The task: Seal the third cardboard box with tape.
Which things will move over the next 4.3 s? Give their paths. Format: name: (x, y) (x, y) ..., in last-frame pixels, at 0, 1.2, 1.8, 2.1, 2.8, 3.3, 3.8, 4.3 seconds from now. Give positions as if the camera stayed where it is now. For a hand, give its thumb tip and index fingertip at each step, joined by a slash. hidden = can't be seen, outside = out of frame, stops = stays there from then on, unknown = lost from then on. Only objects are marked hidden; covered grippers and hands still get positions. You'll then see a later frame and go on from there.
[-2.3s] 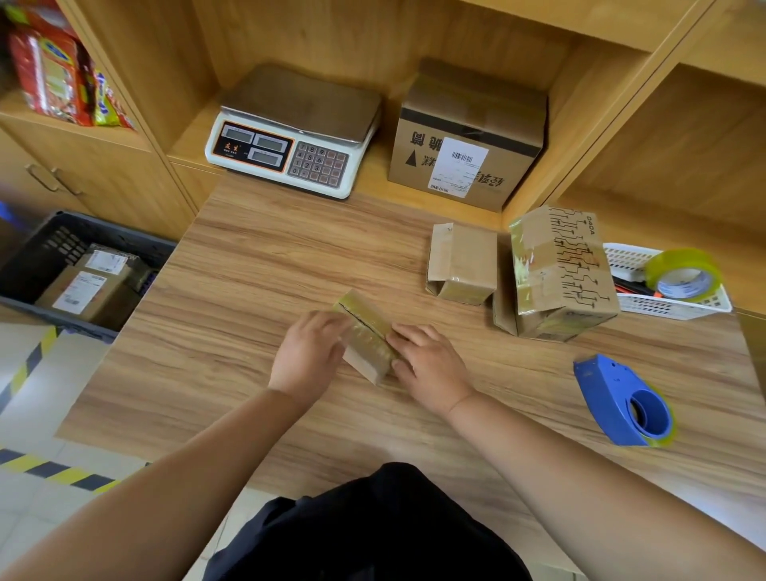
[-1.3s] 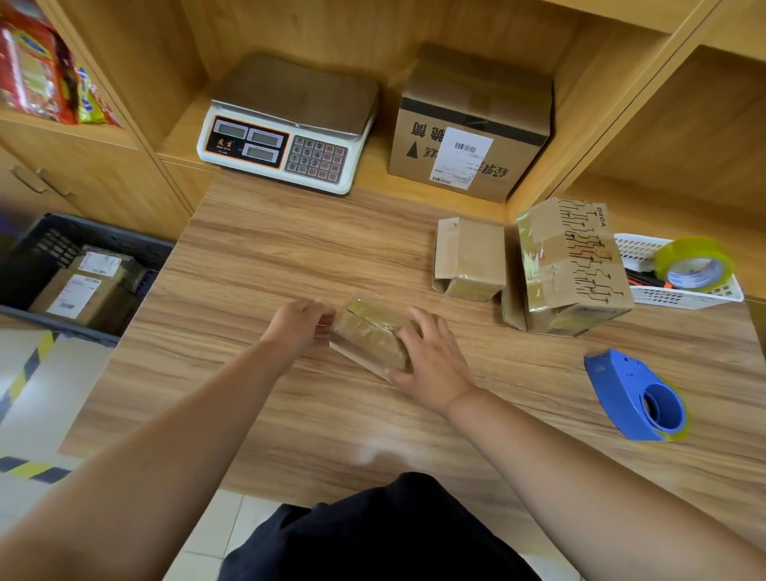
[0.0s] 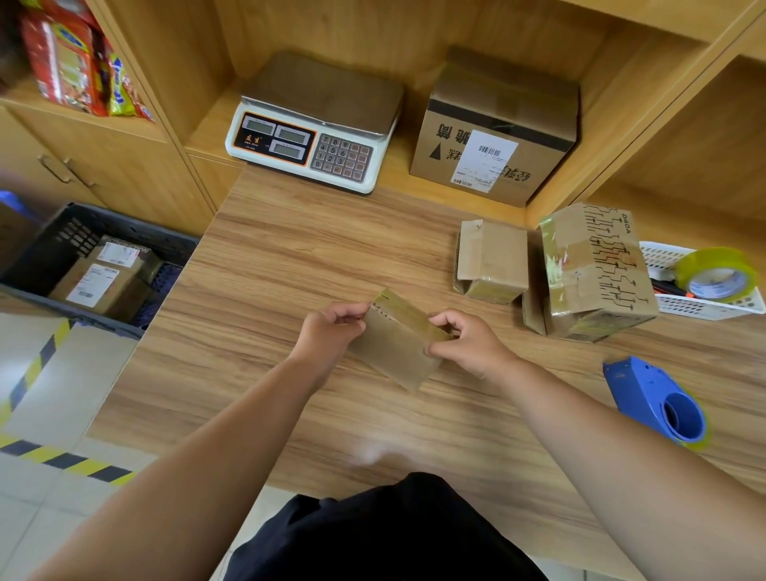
small taped cardboard box: (396, 339) (409, 325) (400, 281) (393, 280) (406, 270) (416, 289) (452, 329) (495, 365)
left hand: (361, 324)/(367, 307) (400, 338)/(378, 285) (393, 313)/(362, 262) (419, 306)/(353, 250) (368, 248)/(369, 249) (404, 293)/(390, 262) (430, 335)/(441, 291) (471, 409)/(482, 373)
right hand: (423, 351)/(422, 330) (421, 320)/(443, 289) (421, 305)/(424, 276) (432, 309)/(410, 271) (427, 297)/(435, 254) (445, 292)/(435, 282) (485, 334)/(476, 328) (527, 376)/(514, 362)

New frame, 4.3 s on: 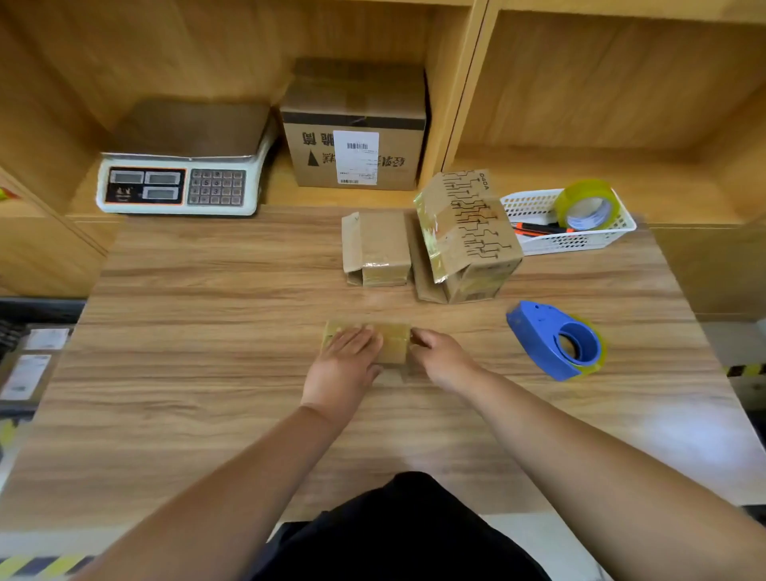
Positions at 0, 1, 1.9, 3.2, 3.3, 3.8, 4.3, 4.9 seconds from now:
small taped cardboard box: (381, 343) (361, 343) (371, 349) (368, 356) stops
blue tape dispenser: (555, 340) (550, 328) (469, 347) (417, 335) (415, 340) (424, 336) (424, 327) (412, 330)
left hand: (368, 392)/(370, 354) (380, 376)/(374, 357) (410, 331)/(401, 287) (355, 321)/(359, 321) (354, 323)/(360, 324) (339, 328)/(340, 328) (299, 337)/(301, 337) (299, 337)/(301, 339)
right hand: (409, 345)/(401, 335) (538, 350)/(564, 339) (506, 369)/(502, 357) (421, 368)/(432, 301) (417, 388)/(427, 299) (439, 373)/(433, 325) (443, 356)/(440, 319) (421, 354)/(429, 316)

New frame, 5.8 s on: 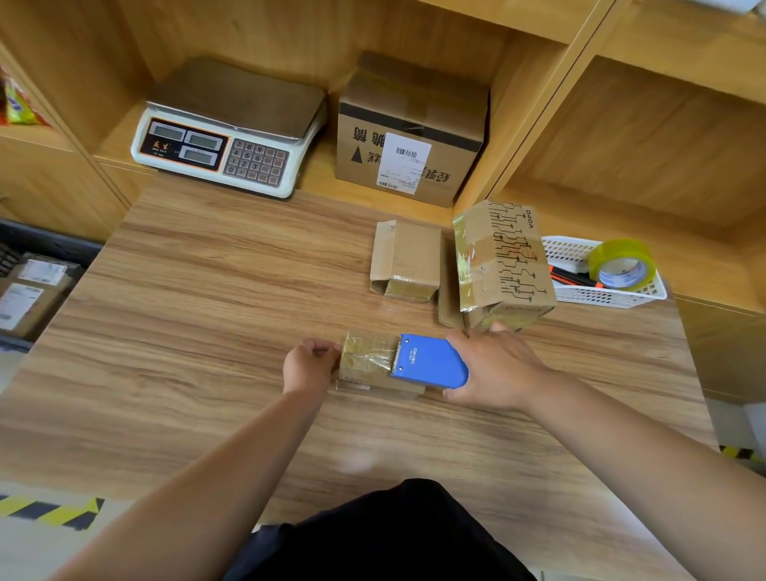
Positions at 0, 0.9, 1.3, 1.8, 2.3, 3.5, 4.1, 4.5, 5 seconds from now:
blue tape dispenser: (431, 362) (437, 363) (441, 361) (504, 375) (467, 376) (416, 364) (422, 362) (484, 376) (449, 378)
left hand: (335, 346)/(334, 350) (408, 376)/(380, 303) (393, 394)/(387, 316) (402, 396)/(391, 322) (408, 395)/(393, 318) (355, 401)/(354, 326) (379, 395)/(377, 321) (385, 399)/(378, 319) (388, 400)/(382, 319)
right hand: (438, 387)/(448, 347) (444, 388)/(451, 349) (451, 387)/(462, 352) (512, 402)/(519, 366) (481, 395)/(490, 367) (427, 393)/(440, 351) (433, 390)/(441, 351) (492, 403)/(494, 361) (459, 404)/(465, 369)

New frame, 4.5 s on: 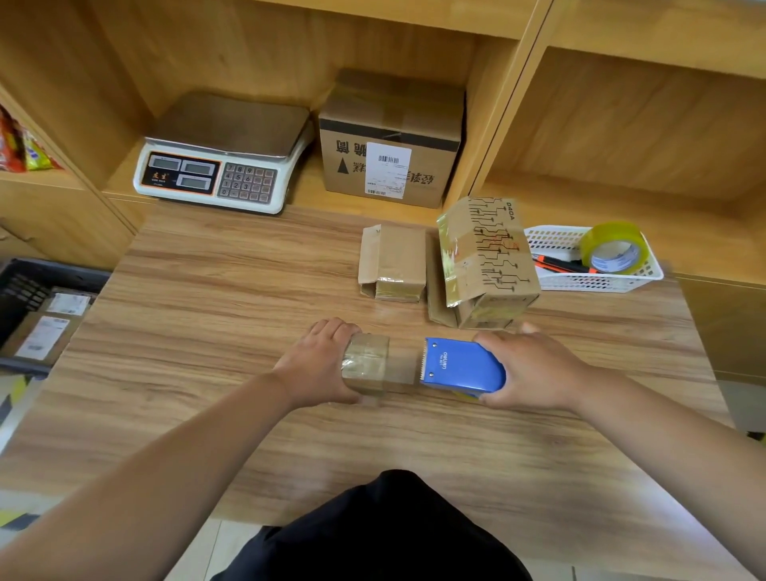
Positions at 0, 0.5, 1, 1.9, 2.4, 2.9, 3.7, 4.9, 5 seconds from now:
small taped cardboard box: (364, 363) (366, 364) (382, 372) (349, 392) (351, 390) (363, 385) (375, 391) (356, 380) (355, 380)
blue tape dispenser: (463, 365) (433, 371) (426, 375) (374, 374) (387, 374) (478, 393) (439, 401) (395, 362) (391, 363)
left hand: (370, 394)/(361, 319) (373, 396)/(364, 318) (388, 391)/(400, 327) (340, 408)/(347, 336) (339, 407)/(347, 337) (342, 406)/(349, 338) (363, 415)/(372, 337) (357, 404)/(361, 322) (361, 406)/(365, 334)
right hand: (472, 391)/(473, 351) (444, 395)/(449, 361) (438, 402)/(443, 362) (387, 395)/(402, 364) (402, 402)/(415, 364) (488, 424)/(496, 386) (456, 421)/(459, 386) (410, 386)/(420, 352) (407, 386)/(414, 351)

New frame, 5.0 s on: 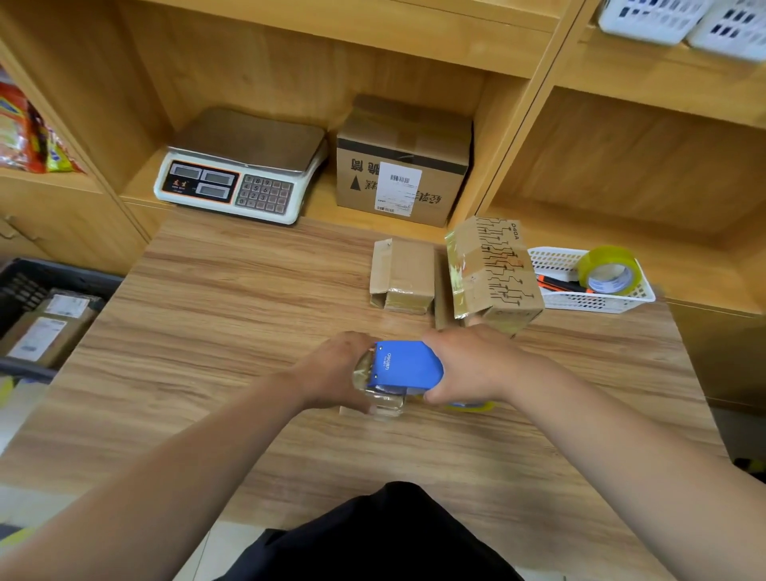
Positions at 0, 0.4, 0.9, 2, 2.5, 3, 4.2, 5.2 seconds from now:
small taped cardboard box: (370, 383) (369, 386) (377, 387) (396, 390) (397, 388) (399, 389) (369, 377) (377, 383)
blue tape dispenser: (408, 365) (416, 372) (465, 392) (473, 395) (485, 403) (443, 402) (472, 407) (524, 392)
left hand: (375, 408)/(380, 340) (373, 410)/(375, 347) (375, 415)/(383, 349) (411, 416)/(414, 348) (410, 416)/(414, 351) (410, 416)/(414, 350) (437, 374)/(434, 383) (421, 366)/(436, 380)
right hand: (423, 387)/(430, 355) (431, 400)/(439, 363) (480, 419)/(487, 385) (484, 425)/(490, 388) (504, 429)/(508, 396) (455, 427)/(466, 396) (491, 428)/(493, 390) (542, 444)/(545, 415)

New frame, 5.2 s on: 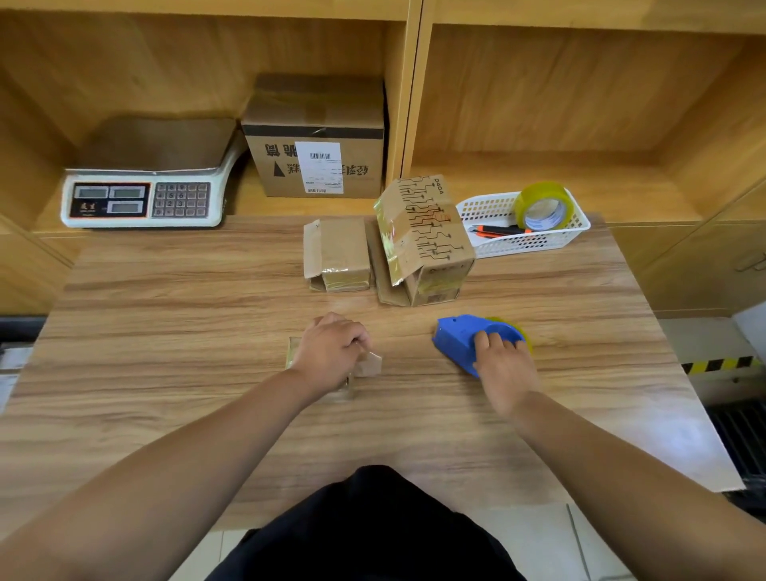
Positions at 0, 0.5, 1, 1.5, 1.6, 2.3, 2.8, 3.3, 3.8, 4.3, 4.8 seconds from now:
small taped cardboard box: (311, 365) (307, 366) (337, 373) (333, 364) (333, 365) (328, 361) (318, 360) (307, 355) stops
left hand: (355, 339)/(371, 349) (356, 342)/(371, 350) (342, 338)/(371, 336) (331, 335)/(350, 290) (331, 336)/(352, 294) (323, 353)/(321, 315) (322, 354)/(277, 316) (312, 354)/(276, 315) (310, 359)/(297, 322) (293, 319)/(292, 330) (291, 320)/(292, 329)
right hand: (495, 388)/(492, 360) (373, 352)/(376, 363) (374, 353)/(376, 367) (361, 361)/(358, 374) (365, 366)/(370, 374) (326, 366)/(354, 333) (325, 365)/(352, 319) (304, 363)/(331, 304) (298, 360)/(309, 321) (300, 314)/(320, 322) (291, 366)/(313, 320)

